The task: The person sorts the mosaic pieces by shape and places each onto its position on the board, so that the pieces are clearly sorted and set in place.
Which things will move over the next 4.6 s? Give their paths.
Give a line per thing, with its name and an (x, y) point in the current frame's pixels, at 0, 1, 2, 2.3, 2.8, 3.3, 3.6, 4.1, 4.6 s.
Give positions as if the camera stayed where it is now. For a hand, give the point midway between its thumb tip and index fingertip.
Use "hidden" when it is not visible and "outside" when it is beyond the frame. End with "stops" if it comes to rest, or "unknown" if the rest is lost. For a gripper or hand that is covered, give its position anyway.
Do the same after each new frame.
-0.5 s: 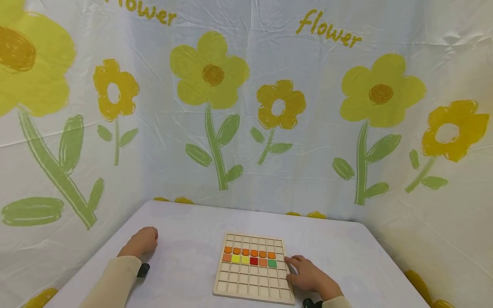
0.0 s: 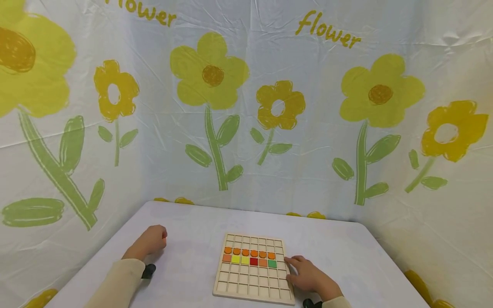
small orange-red square mosaic piece: (164, 235) (193, 243) (229, 250) (238, 252) (253, 258) (264, 261) (269, 260) (277, 263) hidden
left hand: (163, 243) (194, 245) (231, 251) (240, 254) (254, 260) (266, 262) (272, 262) (281, 266) unknown

